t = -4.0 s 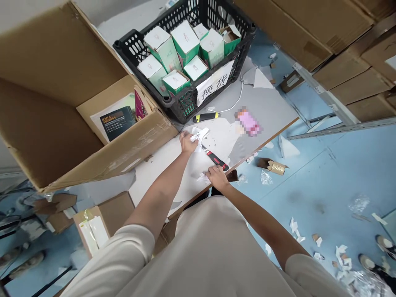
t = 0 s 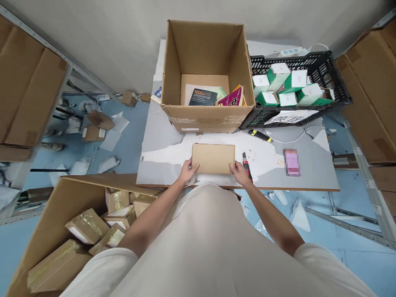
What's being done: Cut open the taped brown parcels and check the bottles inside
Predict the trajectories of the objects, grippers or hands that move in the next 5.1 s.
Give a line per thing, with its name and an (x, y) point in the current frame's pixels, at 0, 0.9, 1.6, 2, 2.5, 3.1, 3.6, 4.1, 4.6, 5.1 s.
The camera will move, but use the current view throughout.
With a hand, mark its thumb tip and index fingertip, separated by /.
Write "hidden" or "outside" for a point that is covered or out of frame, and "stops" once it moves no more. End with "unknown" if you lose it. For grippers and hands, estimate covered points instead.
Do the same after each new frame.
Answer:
red and black utility knife: (246, 167) (246, 167) (246, 167) (246, 167) (246, 167) (246, 167) (246, 167) (246, 167) (246, 163) (222, 154)
strip of clear tape: hidden hidden hidden (185, 168) hidden hidden hidden hidden (176, 160) (176, 160)
left hand: (198, 165)/(196, 158) (198, 172)/(196, 168) (190, 163)/(191, 160) (181, 167)/(192, 164) (196, 163)/(193, 151) (189, 162)/(187, 155) (195, 173)/(194, 165) (198, 164)/(194, 158) (197, 168)/(189, 159) (194, 161)/(189, 150)
right hand: (231, 165)/(229, 162) (227, 174)/(228, 165) (236, 164)/(231, 163) (236, 171)/(233, 165) (231, 166)/(232, 159) (233, 164)/(231, 160) (230, 172)/(229, 168) (238, 159)/(236, 160) (245, 171)/(249, 162) (225, 164)/(222, 151)

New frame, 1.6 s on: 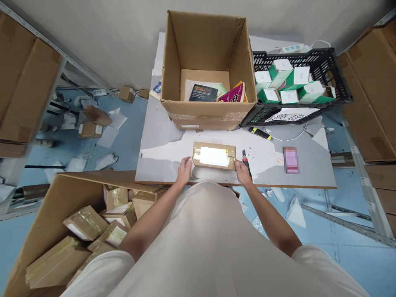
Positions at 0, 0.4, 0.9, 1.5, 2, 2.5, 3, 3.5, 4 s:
red and black utility knife: (246, 163) (246, 163) (246, 163) (246, 163) (246, 163) (246, 163) (246, 161) (223, 151) (211, 153)
strip of clear tape: hidden (188, 165) hidden hidden hidden hidden (178, 156) (178, 156) (179, 153)
left hand: (190, 161)/(191, 157) (181, 164)/(192, 161) (196, 160)/(193, 148) (189, 159)/(187, 152) (195, 170)/(194, 163) (198, 161)/(194, 155) (197, 166)/(189, 156) (194, 158)/(189, 148) (190, 152)/(189, 155)
right hand: (237, 161)/(231, 161) (236, 168)/(233, 162) (232, 164)/(233, 157) (234, 162)/(231, 157) (230, 169)/(229, 166) (238, 157)/(236, 158) (245, 169)/(249, 160) (226, 162)/(223, 149) (213, 162)/(212, 149)

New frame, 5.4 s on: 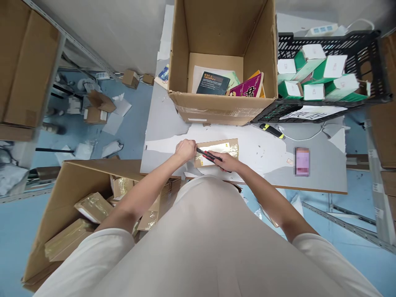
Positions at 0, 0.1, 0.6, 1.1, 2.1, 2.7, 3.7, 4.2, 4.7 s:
red and black utility knife: (209, 155) (209, 154) (208, 164) (210, 163) (236, 172) (208, 175) (219, 166) (226, 175) (273, 173)
strip of clear tape: hidden hidden (193, 123) (160, 148) (170, 145) stops
left hand: (194, 146)/(193, 148) (194, 147)/(193, 148) (191, 117)/(191, 123) (159, 145)/(142, 136) (198, 160)/(195, 151) (211, 165)/(217, 162) stops
right hand: (216, 161)/(209, 152) (215, 160)/(208, 151) (213, 166)/(206, 158) (213, 157)/(209, 146) (242, 158)/(240, 154) (226, 159)/(219, 150) (230, 156)/(219, 148) (235, 156)/(227, 150) (280, 166)/(263, 158)

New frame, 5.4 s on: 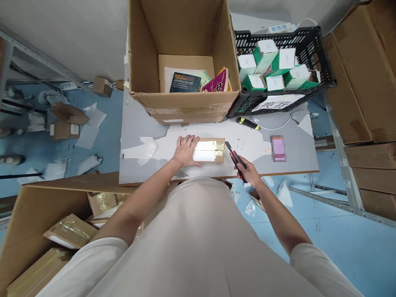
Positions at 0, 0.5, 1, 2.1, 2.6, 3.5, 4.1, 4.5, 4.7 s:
taped brown parcel with white label: (205, 150) (205, 149) (205, 149) hidden (203, 145) (198, 149) (195, 151) (198, 148) (198, 149)
red and black utility knife: (236, 159) (234, 154) (237, 163) (232, 173) (240, 170) (217, 170) (223, 141) (229, 157) (228, 157)
right hand: (237, 162)/(235, 155) (237, 161)/(233, 153) (236, 163)/(233, 156) (233, 177)/(230, 169) (237, 170)/(235, 164) (217, 169)/(215, 167) (225, 143)/(223, 143) (229, 158)/(230, 149) (227, 159)/(228, 150)

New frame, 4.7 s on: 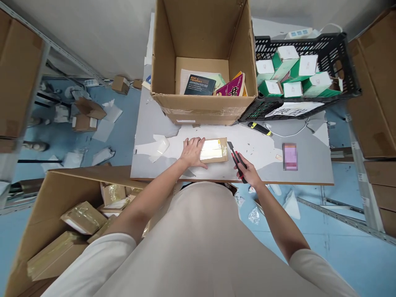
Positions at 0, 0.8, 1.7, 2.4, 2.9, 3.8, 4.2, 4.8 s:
red and black utility knife: (238, 161) (241, 162) (250, 161) (233, 156) (234, 168) (234, 147) (201, 154) (197, 153)
left hand: (207, 167)/(205, 139) (207, 164)/(206, 141) (208, 168)/(202, 139) (189, 157)/(191, 156) (193, 174)/(190, 162) (200, 168)/(200, 160) (200, 166)/(203, 162) (199, 163)/(202, 160)
right hand: (237, 163)/(239, 154) (243, 168)/(240, 156) (246, 171)/(249, 162) (229, 160)/(230, 158) (230, 173)/(231, 169) (230, 155)/(232, 153) (205, 159)/(208, 155) (208, 155)/(205, 152)

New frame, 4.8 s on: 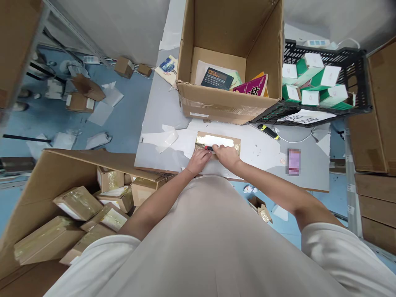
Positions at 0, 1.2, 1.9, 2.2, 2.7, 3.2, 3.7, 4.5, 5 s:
red and black utility knife: (210, 148) (257, 166) (254, 161) (254, 165) (254, 183) (245, 164) (240, 157) (247, 148) (245, 168)
left hand: (210, 159)/(212, 156) (215, 163)/(215, 149) (218, 162)/(219, 136) (218, 161)/(219, 136) (217, 162)/(219, 136) (221, 159)/(210, 136) (210, 153)/(207, 140) (201, 153)/(191, 147) (213, 161)/(211, 137)
right hand: (221, 152)/(218, 149) (259, 167)/(256, 163) (253, 163)/(249, 156) (253, 165)/(247, 159) (251, 181)/(247, 173) (242, 167)/(242, 165) (235, 159)/(237, 158) (244, 151)/(244, 149) (245, 170)/(245, 160)

